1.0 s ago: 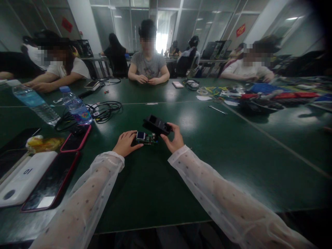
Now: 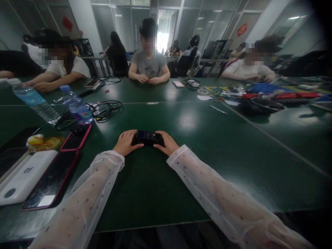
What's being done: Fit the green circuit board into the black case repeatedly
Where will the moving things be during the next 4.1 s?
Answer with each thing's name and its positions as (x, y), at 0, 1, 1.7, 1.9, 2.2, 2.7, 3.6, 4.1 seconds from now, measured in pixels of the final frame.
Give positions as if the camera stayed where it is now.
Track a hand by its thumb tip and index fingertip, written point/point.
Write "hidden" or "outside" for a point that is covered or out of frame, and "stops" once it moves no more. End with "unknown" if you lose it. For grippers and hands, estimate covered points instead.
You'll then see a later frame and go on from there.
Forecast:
black plastic case: (149, 138) (149, 138) (148, 138) (148, 138) (148, 138) (149, 138) (150, 137) (159, 125)
right hand: (155, 145)/(155, 133) (155, 145)/(155, 132) (155, 145)/(155, 131) (155, 144)/(155, 130) (155, 144)/(155, 131) (155, 144)/(155, 131) (156, 144)/(156, 132) (163, 134)/(167, 124)

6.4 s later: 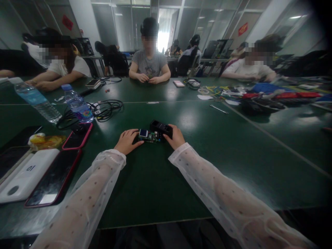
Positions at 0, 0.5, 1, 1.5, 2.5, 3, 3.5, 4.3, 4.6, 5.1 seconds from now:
black plastic case: (161, 129) (162, 129) (161, 123) (152, 131) (151, 136) stops
right hand: (165, 135)/(168, 125) (164, 135)/(168, 125) (165, 132)/(171, 121) (158, 139)/(161, 127) (156, 144)/(156, 131) stops

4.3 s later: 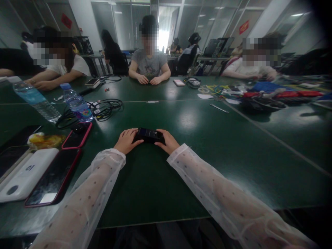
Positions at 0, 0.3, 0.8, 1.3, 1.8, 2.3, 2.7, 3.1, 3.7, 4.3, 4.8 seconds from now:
black plastic case: (151, 136) (151, 136) (152, 135) (155, 128) (163, 128) stops
right hand: (156, 143)/(156, 130) (156, 143)/(156, 130) (157, 142)/(157, 131) (160, 137)/(164, 125) (166, 133)/(170, 125) (165, 134)/(168, 125) (165, 134)/(168, 125) (165, 134)/(168, 124) (165, 134)/(168, 125) (165, 135)/(168, 125) (166, 133)/(170, 123)

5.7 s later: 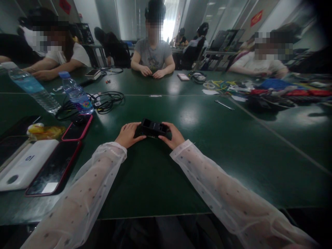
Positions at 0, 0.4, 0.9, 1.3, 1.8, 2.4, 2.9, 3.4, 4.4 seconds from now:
black plastic case: (155, 129) (154, 131) (154, 131) (154, 131) (154, 131) (154, 131) (154, 131) (154, 131) (163, 118)
right hand: (160, 136)/(162, 123) (158, 139)/(159, 125) (158, 139)/(159, 125) (159, 139)/(159, 126) (159, 139)/(159, 125) (159, 139)/(159, 125) (159, 139)/(159, 126) (159, 139)/(159, 125) (166, 128)/(172, 118)

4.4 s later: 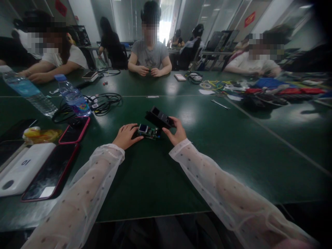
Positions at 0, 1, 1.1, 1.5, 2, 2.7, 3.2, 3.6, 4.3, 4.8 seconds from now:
black plastic case: (160, 119) (161, 124) (161, 124) (162, 124) (162, 124) (162, 124) (162, 124) (162, 124) (163, 118) (153, 127)
right hand: (163, 129)/(168, 118) (165, 131)/(168, 121) (165, 131)/(167, 120) (165, 131)/(168, 120) (165, 131)/(168, 121) (165, 131)/(168, 120) (165, 131)/(168, 121) (165, 131)/(168, 121) (166, 127)/(172, 116) (158, 135)/(162, 122)

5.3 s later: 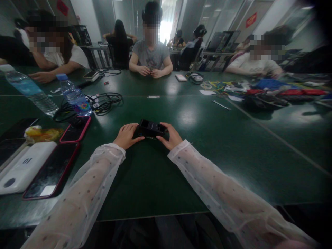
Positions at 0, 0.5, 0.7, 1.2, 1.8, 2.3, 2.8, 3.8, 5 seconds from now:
black plastic case: (154, 129) (152, 131) (152, 131) (152, 131) (152, 131) (152, 131) (152, 131) (153, 131) (166, 117)
right hand: (158, 137)/(159, 124) (157, 139)/(157, 126) (157, 139)/(157, 126) (157, 139)/(157, 126) (157, 139)/(157, 126) (157, 139)/(157, 126) (157, 139)/(157, 126) (157, 139)/(157, 125) (168, 126)/(174, 117)

